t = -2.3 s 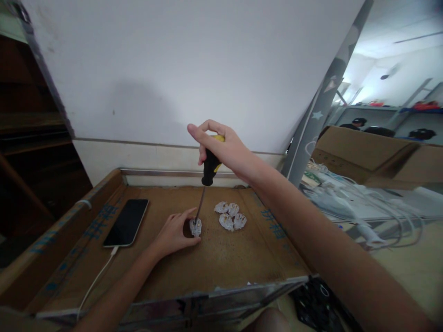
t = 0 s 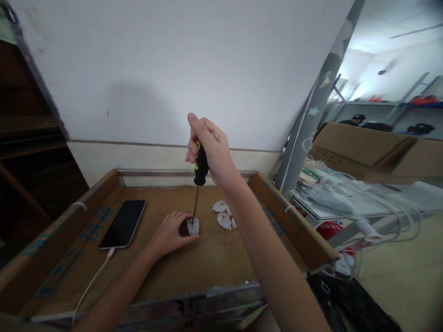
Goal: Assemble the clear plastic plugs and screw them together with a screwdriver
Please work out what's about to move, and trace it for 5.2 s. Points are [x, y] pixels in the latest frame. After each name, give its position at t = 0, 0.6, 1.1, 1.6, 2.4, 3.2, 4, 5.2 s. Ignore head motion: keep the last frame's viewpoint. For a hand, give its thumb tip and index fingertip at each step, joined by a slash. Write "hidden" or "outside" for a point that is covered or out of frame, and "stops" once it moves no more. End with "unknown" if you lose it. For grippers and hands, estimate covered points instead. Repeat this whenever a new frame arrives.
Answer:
black and yellow screwdriver: [200, 176] [195, 176] [199, 180] [201, 177] [189, 179] [194, 171] [200, 175] [204, 174]
right hand: [186, 116]/[194, 139] [174, 115]/[185, 141] [181, 111]/[185, 143] [185, 117]/[194, 129] [163, 129]/[178, 145] [179, 118]/[186, 143] [189, 158]/[184, 142] [201, 163]/[188, 140]

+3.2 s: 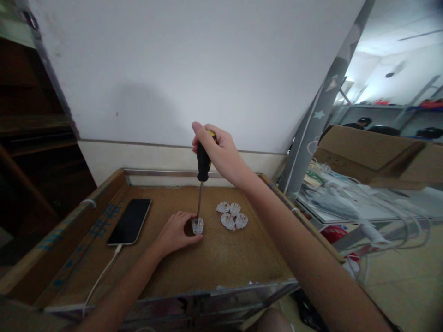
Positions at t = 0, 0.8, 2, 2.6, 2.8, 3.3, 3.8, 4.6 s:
black and yellow screwdriver: [203, 172] [208, 175] [212, 174] [211, 175] [210, 176] [209, 169] [227, 232] [233, 236]
left hand: [200, 236]/[197, 218] [199, 235]/[197, 219] [199, 236]/[197, 218] [199, 236]/[197, 218] [199, 236]/[197, 218] [191, 216]/[192, 213] [185, 213]/[187, 207] [192, 238]/[197, 212]
right hand: [192, 121]/[197, 144] [199, 159]/[194, 144] [211, 164]/[198, 141] [207, 161]/[201, 151] [207, 160]/[199, 150] [208, 148]/[202, 135] [231, 239]/[239, 250] [194, 224]/[198, 215]

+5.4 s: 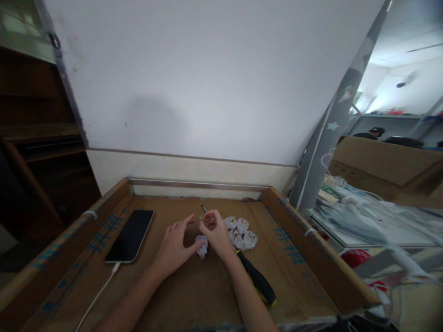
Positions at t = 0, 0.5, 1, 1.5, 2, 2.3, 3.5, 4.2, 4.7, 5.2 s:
brass plug pin: hidden hidden hidden hidden hidden [189, 217] [194, 227] [196, 224] [200, 224] [200, 223]
left hand: [200, 240]/[196, 217] [199, 226]/[200, 221] [200, 226]/[200, 228] [196, 224]/[197, 222] [199, 227]/[197, 229] [186, 221]/[186, 222] [189, 228]/[189, 227] [191, 227]/[193, 226] [195, 226]/[197, 226] [195, 226]/[197, 225]
right hand: [202, 222]/[205, 217] [204, 223]/[205, 212] [206, 221]/[202, 219] [203, 222]/[199, 216] [206, 222]/[203, 220] [217, 218]/[214, 217] [212, 224]/[210, 217] [212, 228]/[212, 226] [211, 222]/[211, 220] [204, 225]/[207, 217]

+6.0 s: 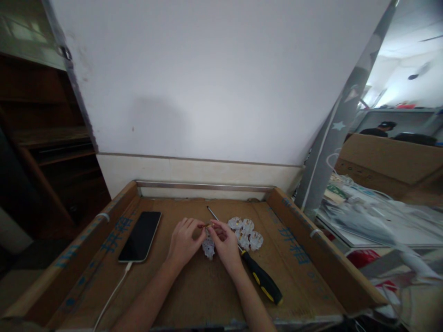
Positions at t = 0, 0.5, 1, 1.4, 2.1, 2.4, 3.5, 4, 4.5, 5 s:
clear plastic plug cover: [209, 230] [214, 227] [219, 223] [216, 223] [213, 228] [214, 229] [215, 230] [216, 230] [224, 223] [218, 222]
left hand: [203, 228]/[204, 228] [200, 225]/[207, 217] [208, 230]/[211, 228] [203, 220]/[208, 214] [208, 224]/[209, 222] [209, 226]/[212, 220] [207, 229]/[215, 226] [210, 229]/[218, 225] [211, 223]/[209, 223] [210, 217]/[212, 210]
right hand: [210, 228]/[210, 222] [218, 223]/[218, 217] [224, 220]/[224, 213] [220, 221]/[222, 212] [217, 223]/[216, 216] [219, 222]/[219, 216] [220, 223]/[217, 218] [220, 223]/[218, 217] [228, 219]/[228, 215] [223, 222]/[225, 216]

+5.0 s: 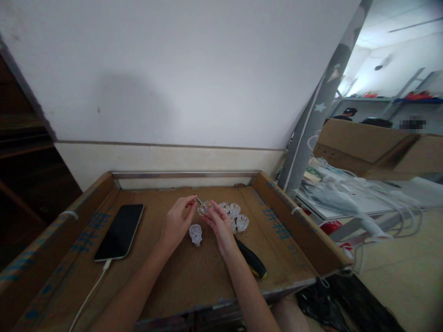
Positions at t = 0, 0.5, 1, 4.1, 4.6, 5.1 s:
clear plastic plug cover: [204, 208] [204, 209] [205, 210] [199, 215] stops
left hand: [195, 205]/[196, 198] [204, 213]/[205, 203] [203, 213]/[202, 198] unknown

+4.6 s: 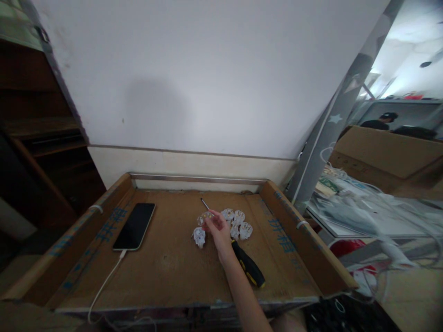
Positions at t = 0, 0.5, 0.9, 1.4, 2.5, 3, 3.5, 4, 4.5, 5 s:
white plug base: [199, 237] [199, 237] [199, 237] [199, 237] [202, 217] stops
clear plastic plug cover: [203, 219] [204, 218] [204, 219] [205, 219] [212, 219] [208, 216] [205, 216] [203, 218] stops
right hand: [206, 217]/[209, 212] [206, 218]/[208, 209] [209, 215]/[206, 210] [210, 216]/[208, 214] [211, 215]/[210, 212] [206, 217]/[206, 210] [203, 217]/[206, 209] [205, 215]/[202, 213] [204, 216]/[201, 215] [204, 215]/[201, 218]

